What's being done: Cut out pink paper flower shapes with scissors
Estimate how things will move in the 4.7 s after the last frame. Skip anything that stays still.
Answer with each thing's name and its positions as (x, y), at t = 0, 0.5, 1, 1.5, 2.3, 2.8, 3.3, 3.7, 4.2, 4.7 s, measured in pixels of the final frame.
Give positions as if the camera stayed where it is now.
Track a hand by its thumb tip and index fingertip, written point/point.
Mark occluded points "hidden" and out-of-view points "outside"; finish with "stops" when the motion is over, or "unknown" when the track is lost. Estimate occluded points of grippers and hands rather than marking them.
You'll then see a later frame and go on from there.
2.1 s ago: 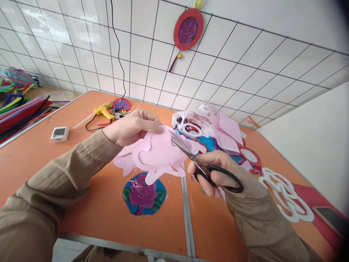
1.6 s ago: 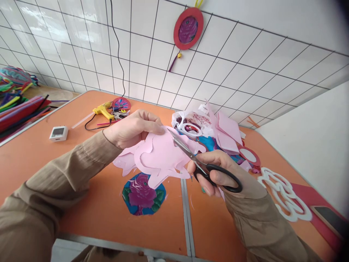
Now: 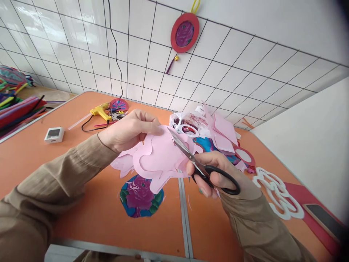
black-handled scissors: (194, 160) (193, 160) (193, 161) (192, 163) (193, 160) (193, 165) (191, 166) (190, 166) (188, 167) (192, 164)
pink paper flower with cut inner outline: (159, 156) (158, 157) (157, 157) (156, 157) (157, 156) (153, 161) (151, 162) (149, 162) (147, 162) (153, 156)
left hand: (164, 133)/(156, 136) (165, 133)/(155, 136) (165, 135)/(156, 135) (164, 134)/(156, 136) (163, 134)/(157, 136) (161, 139)/(154, 139) (159, 141)/(159, 142) (159, 143)/(157, 145) (157, 144)/(156, 145) (163, 139)/(157, 139)
right hand: (212, 176)/(186, 173) (209, 177)/(187, 174) (208, 179)/(185, 175) (210, 181)/(186, 176) (208, 178)/(186, 175) (205, 186)/(187, 179) (202, 185)/(187, 180) (201, 185)/(187, 181) (197, 185)/(184, 182) (203, 181)/(186, 178)

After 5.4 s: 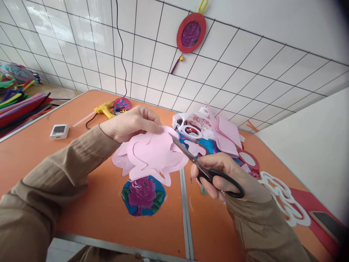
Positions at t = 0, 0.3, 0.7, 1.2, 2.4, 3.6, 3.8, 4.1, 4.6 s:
black-handled scissors: (196, 162) (196, 164) (197, 162) (196, 163) (192, 167) stops
pink paper flower with cut inner outline: (156, 153) (157, 156) (157, 156) (155, 159) (146, 162) (148, 158) (147, 159) stops
left hand: (165, 132)/(158, 133) (166, 136)/(160, 137) (167, 133)/(159, 136) (165, 134)/(158, 137) (160, 143)/(157, 145) (164, 140)/(158, 142) (163, 142)/(159, 146) (163, 143)/(159, 148) (162, 145)/(156, 148)
right hand: (212, 183)/(191, 178) (215, 187)/(191, 180) (213, 182)/(192, 177) (212, 184)/(191, 178) (209, 191)/(191, 184) (214, 194)/(192, 184) (209, 195)/(192, 185) (210, 192)/(192, 185) (209, 191)/(192, 185)

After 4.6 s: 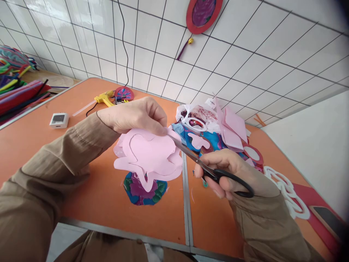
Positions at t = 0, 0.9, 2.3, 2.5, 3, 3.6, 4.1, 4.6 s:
black-handled scissors: (200, 162) (197, 161) (196, 162) (198, 164) (203, 136) (195, 141) (204, 135) (214, 140)
pink paper flower with cut inner outline: (151, 153) (148, 154) (149, 152) (148, 151) (160, 167) (165, 172) (171, 165) (176, 152)
left hand: (167, 136)/(160, 139) (164, 137)/(160, 138) (166, 136)/(160, 137) (165, 134)/(161, 137) (175, 151)/(170, 153) (185, 160)/(172, 162) (179, 150)/(175, 155) (178, 143)/(178, 145)
right hand: (218, 185)/(196, 178) (211, 185)/(194, 177) (204, 193)/(193, 178) (213, 200)/(199, 181) (188, 153)/(192, 141) (183, 160)/(186, 144) (191, 153)/(194, 139) (196, 148)/(202, 140)

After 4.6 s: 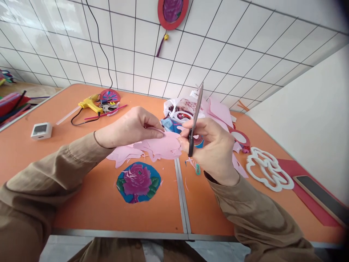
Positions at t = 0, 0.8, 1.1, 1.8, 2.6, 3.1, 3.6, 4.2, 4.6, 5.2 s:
black-handled scissors: (194, 128) (193, 129) (193, 128) (189, 128) (179, 136) (196, 184) (195, 191) (188, 193) stops
pink paper flower with cut inner outline: (161, 146) (160, 150) (160, 151) (158, 157) (147, 175) (146, 187) (147, 193) stops
left hand: (162, 136)/(163, 138) (163, 136)/(157, 139) (162, 134)/(153, 141) (167, 141)/(161, 149) (158, 157)/(146, 163) (155, 170)/(151, 175) (154, 173)/(147, 180) (155, 179)/(153, 184) (156, 179)/(152, 183) (156, 176)/(149, 184)
right hand: (179, 138)/(182, 129) (178, 140)/(182, 128) (177, 141)/(181, 128) (175, 144)/(178, 130) (172, 154)/(173, 141) (223, 197)/(197, 200) (214, 199)/(196, 206) (208, 203)/(191, 210) (210, 206)/(191, 210) (205, 208)/(190, 208)

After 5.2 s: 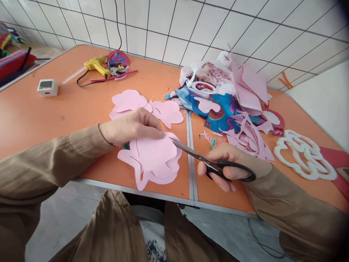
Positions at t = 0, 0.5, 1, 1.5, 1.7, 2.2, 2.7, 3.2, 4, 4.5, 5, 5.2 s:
black-handled scissors: (201, 158) (200, 158) (199, 157) (199, 158) (198, 160) (196, 164) (196, 167) (196, 165) (195, 167) (196, 171) (196, 173) (196, 174)
pink paper flower with cut inner outline: (153, 155) (152, 156) (152, 155) (151, 157) (149, 157) (147, 161) (146, 164) (146, 164) (146, 166) (145, 169) (141, 173) (140, 174)
left hand: (164, 138)/(155, 145) (163, 136)/(154, 145) (163, 136)/(154, 144) (162, 138)/(153, 145) (162, 139)/(154, 146) (159, 144)/(152, 147) (162, 149)/(149, 151) (160, 147)/(150, 150) (163, 150)/(154, 155) (160, 155)/(152, 159) (159, 163)/(149, 163) (159, 165)/(145, 161)
right hand: (222, 174)/(200, 176) (219, 174)/(200, 177) (218, 170)/(199, 175) (218, 173)/(199, 177) (217, 175)/(199, 178) (212, 187)/(197, 180) (216, 195)/(198, 184) (213, 186)/(199, 183) (219, 190)/(198, 185) (223, 191)/(200, 188) (220, 198)/(201, 191) (221, 198)/(201, 192)

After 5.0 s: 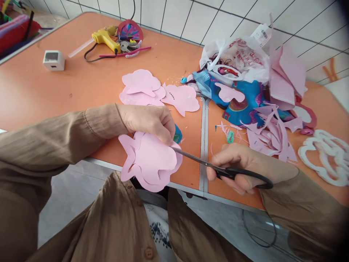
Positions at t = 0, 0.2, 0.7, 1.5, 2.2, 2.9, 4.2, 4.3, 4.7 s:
pink paper flower with cut inner outline: (152, 159) (151, 160) (151, 162) (151, 162) (148, 165) (146, 166) (147, 167) stops
left hand: (171, 150)/(162, 149) (172, 152)/(158, 147) (173, 155)/(158, 148) (174, 153)/(161, 151) (171, 157)/(157, 150) stops
right hand: (238, 193)/(211, 182) (239, 193)/(211, 183) (235, 206)/(212, 187) (250, 193)/(213, 186) (247, 189)/(210, 185) (246, 193)/(211, 185) (255, 192)/(214, 186) (253, 191)/(213, 186) (262, 189)/(214, 186)

